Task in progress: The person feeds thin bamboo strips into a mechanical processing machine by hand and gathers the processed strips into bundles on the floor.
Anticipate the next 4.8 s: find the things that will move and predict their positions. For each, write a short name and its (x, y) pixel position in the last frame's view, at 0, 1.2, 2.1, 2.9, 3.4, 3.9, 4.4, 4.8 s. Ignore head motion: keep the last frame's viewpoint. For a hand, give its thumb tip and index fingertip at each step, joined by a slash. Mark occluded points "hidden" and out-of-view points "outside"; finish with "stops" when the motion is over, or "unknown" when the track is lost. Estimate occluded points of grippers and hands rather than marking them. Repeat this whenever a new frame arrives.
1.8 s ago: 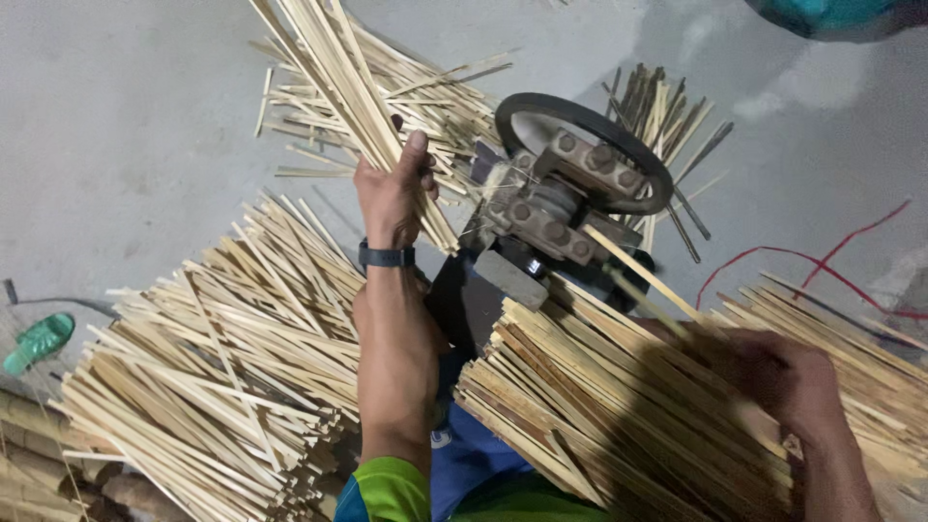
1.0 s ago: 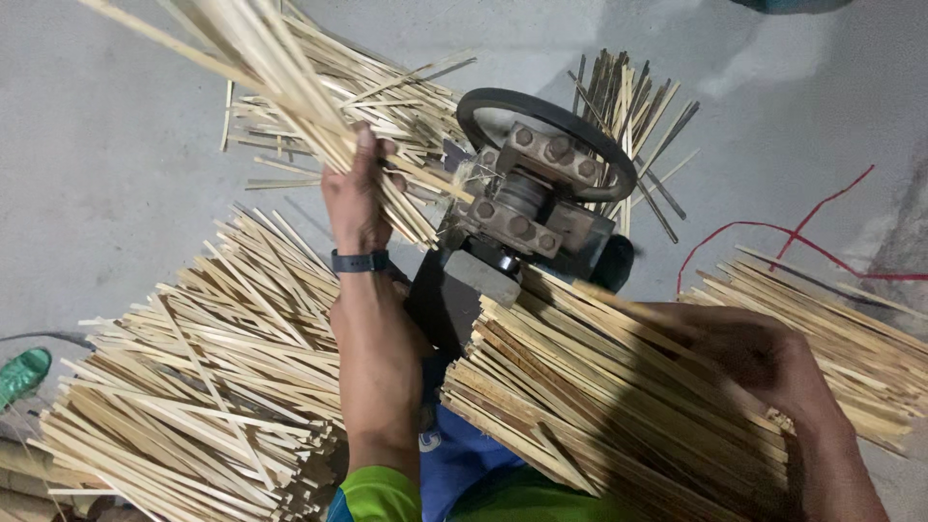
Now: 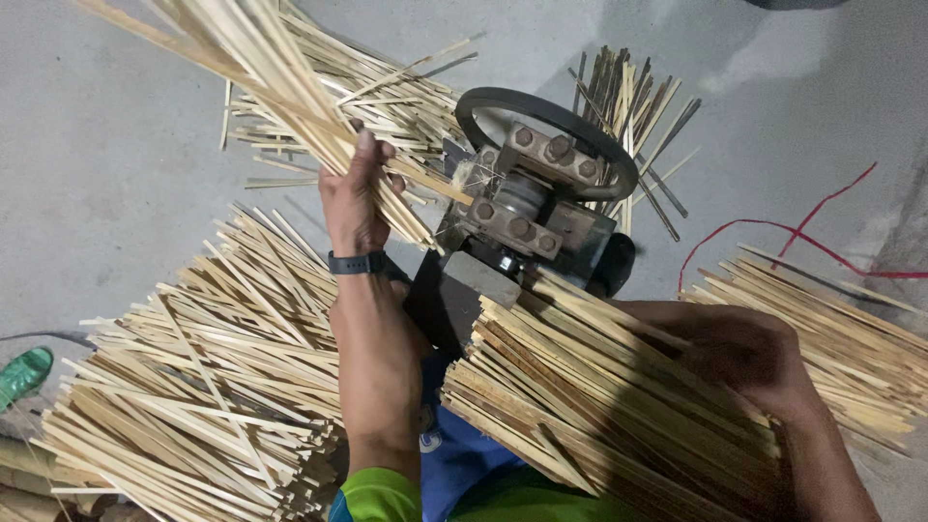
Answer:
bundle of bamboo strips: (297, 99) (246, 106) (272, 99) (226, 108) (318, 99) (231, 100) (322, 100) (267, 99)
thin bamboo strip: hidden hidden hidden (688, 311) (462, 192) hidden hidden hidden
thin bamboo strip: hidden hidden hidden hidden hidden (682, 310) (464, 196) (242, 99)
left hand: (364, 133)/(361, 133) (346, 136)/(344, 144) (368, 137)/(351, 135) (332, 141)/(337, 138) (403, 150)/(386, 134) (334, 141)/(340, 135) (406, 145)/(394, 137) (349, 134)/(351, 130)
right hand: (704, 365)/(703, 320) (668, 318)/(664, 292) (667, 305)/(654, 289) (749, 348)/(753, 330) (688, 339)/(679, 318) (740, 348)/(733, 326) (698, 344)/(693, 329) (737, 350)/(743, 336)

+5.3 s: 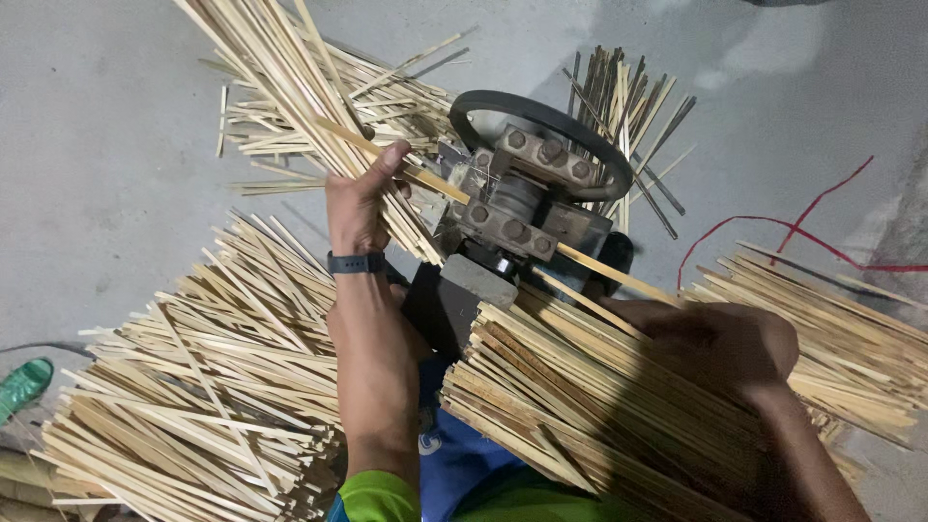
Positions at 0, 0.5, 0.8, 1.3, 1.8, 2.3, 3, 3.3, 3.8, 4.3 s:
bundle of bamboo strips: (316, 104) (245, 102) (291, 97) (281, 107) (209, 120) (300, 105) (275, 102) (265, 104) (286, 102) (294, 108)
thin bamboo strip: hidden (674, 301) (652, 296) (339, 130) hidden hidden hidden hidden hidden hidden
left hand: (397, 148)/(386, 146) (338, 139)/(347, 144) (384, 144)/(360, 137) (375, 143)/(379, 135) (309, 153)/(299, 134) (392, 155)/(374, 139) (354, 141)/(353, 136) (355, 145)/(342, 141) (360, 144)/(356, 134) (374, 154)/(351, 139)
right hand: (689, 337)/(688, 314) (711, 335)/(705, 312) (673, 331)/(665, 305) (683, 354)/(676, 331) (700, 339)/(694, 317) (682, 314)/(689, 306) (710, 348)/(708, 323) (670, 321)/(674, 302) (693, 344)/(689, 322) (663, 324)/(662, 299)

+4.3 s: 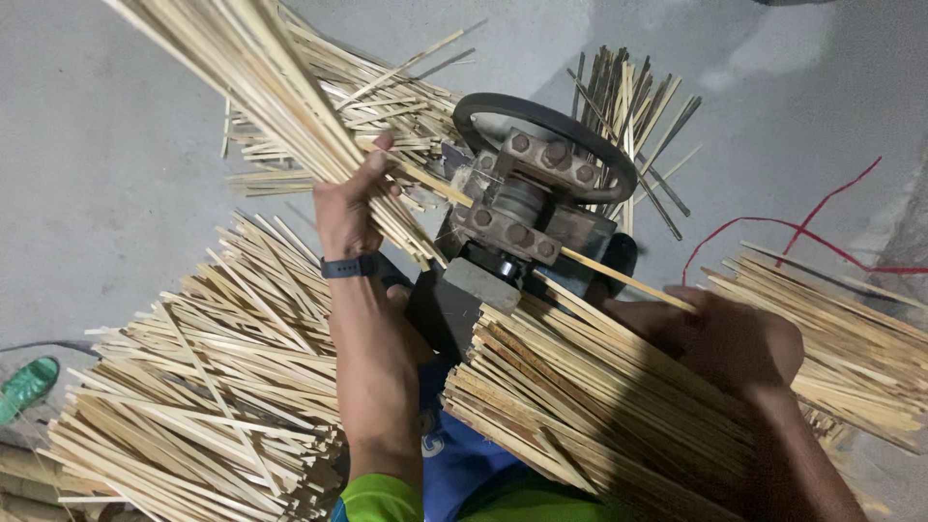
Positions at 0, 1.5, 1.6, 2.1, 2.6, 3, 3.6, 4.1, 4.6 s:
bundle of bamboo strips: (297, 109) (241, 115) (213, 120) (287, 112) (217, 129) (330, 115) (508, 254) outside (907, 334)
left hand: (377, 154)/(354, 140) (321, 146)/(322, 132) (306, 148)/(308, 140) (375, 156)/(360, 137) (319, 156)/(324, 152) (397, 165)/(388, 147) (338, 194)/(328, 185) (724, 350)/(794, 291) (569, 358)/(551, 327)
right hand: (669, 326)/(667, 300) (692, 309)/(685, 302) (670, 300)/(663, 291) (672, 337)/(668, 316) (689, 321)/(680, 308) (670, 331)/(661, 296) (642, 364)/(689, 244) (866, 271)/(852, 268) (812, 303)/(798, 315)

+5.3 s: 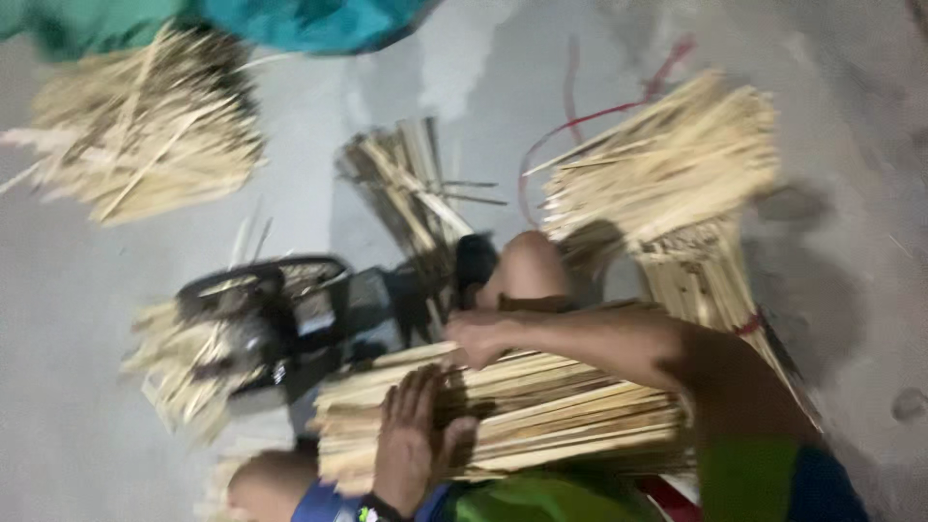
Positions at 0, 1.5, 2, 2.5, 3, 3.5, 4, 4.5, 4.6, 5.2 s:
bundle of bamboo strips: hidden hidden (133, 383) (116, 394) (130, 383) (112, 386) (88, 399) (105, 384) (97, 389) (94, 404)
left hand: (470, 417)/(435, 374) (158, 386)/(167, 366) (177, 370)/(194, 360) (141, 383)/(165, 365) (151, 371)/(177, 362) (129, 385)/(160, 366) (117, 408)/(146, 383) (138, 374)/(166, 363) (131, 383)/(162, 369) (121, 399)/(157, 374)
right hand: (441, 364)/(453, 346) (468, 316)/(469, 308) (421, 317)/(417, 289) (467, 290)/(469, 285) (462, 303)/(456, 295) (481, 311)/(486, 303) (442, 287)/(456, 284) (467, 299)/(477, 291) (485, 294)/(491, 281) (519, 280)/(503, 263)

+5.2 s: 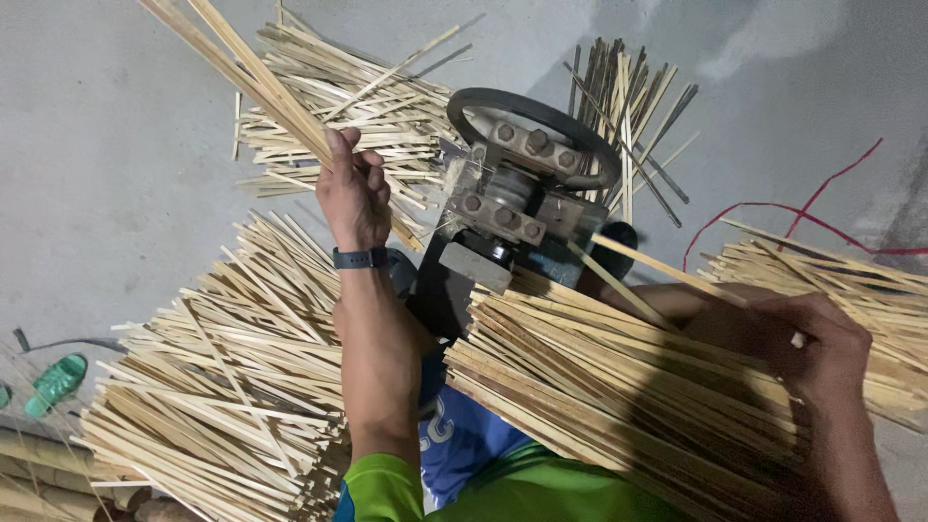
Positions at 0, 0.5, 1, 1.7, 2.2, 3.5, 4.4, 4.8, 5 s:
bundle of bamboo strips: (293, 116) (323, 109) (323, 105) (312, 111) (319, 109) (312, 113) (331, 117) (336, 110) (266, 113)
left hand: (325, 134)/(357, 134) (390, 138)/(383, 135) (366, 126)/(381, 138) (372, 136)/(377, 142) (363, 130)/(377, 149) (361, 128)/(363, 140) (385, 132)/(376, 130) (377, 124)/(378, 134) (315, 126)/(334, 132)
right hand: (752, 331)/(756, 308) (658, 283)/(661, 278) (644, 318)/(644, 303) (631, 301)/(634, 288) (731, 324)/(726, 304) (663, 311)/(659, 297) (682, 309)/(686, 297) (685, 331)/(683, 307) (734, 323)/(727, 302)

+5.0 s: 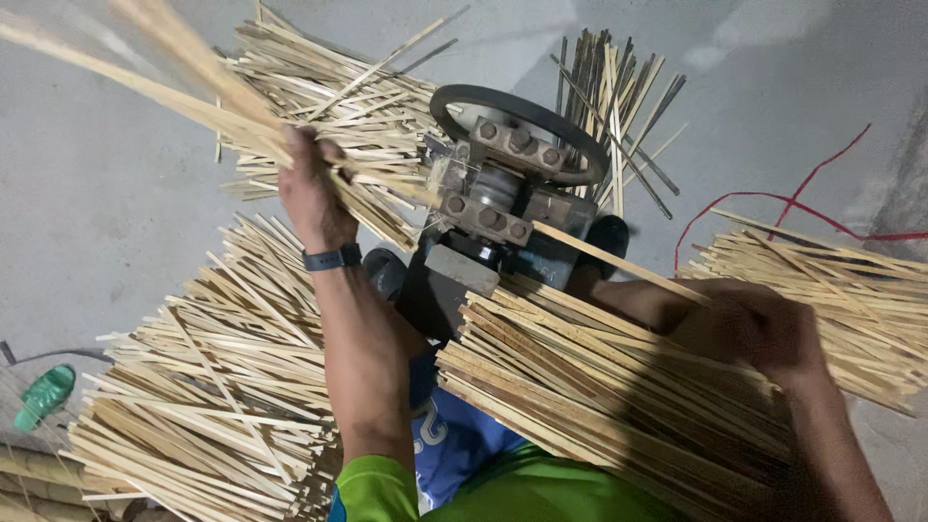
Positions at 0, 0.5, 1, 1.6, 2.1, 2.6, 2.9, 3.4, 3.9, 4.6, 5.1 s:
bundle of bamboo strips: (246, 116) (329, 113) (228, 120) (315, 113) (282, 112) (287, 113) (233, 124) (288, 116) (222, 127) (268, 115) (292, 115)
left hand: (298, 128)/(319, 134) (367, 126)/(366, 132) (278, 140)/(303, 142) (360, 129)/(361, 134) (327, 131)/(337, 142) (336, 129)/(335, 133) (277, 134)/(295, 141) (345, 134)/(337, 128) (280, 141)/(294, 150) (323, 132)/(326, 131) (351, 132)/(335, 127)
right hand: (729, 317)/(722, 296) (665, 302)/(662, 294) (678, 296)/(676, 281) (659, 324)/(659, 297) (673, 297)/(680, 280) (726, 328)/(728, 304) (692, 301)/(686, 285) (691, 323)/(680, 304) (705, 295)/(706, 282) (732, 312)/(721, 291) (666, 310)/(668, 304)

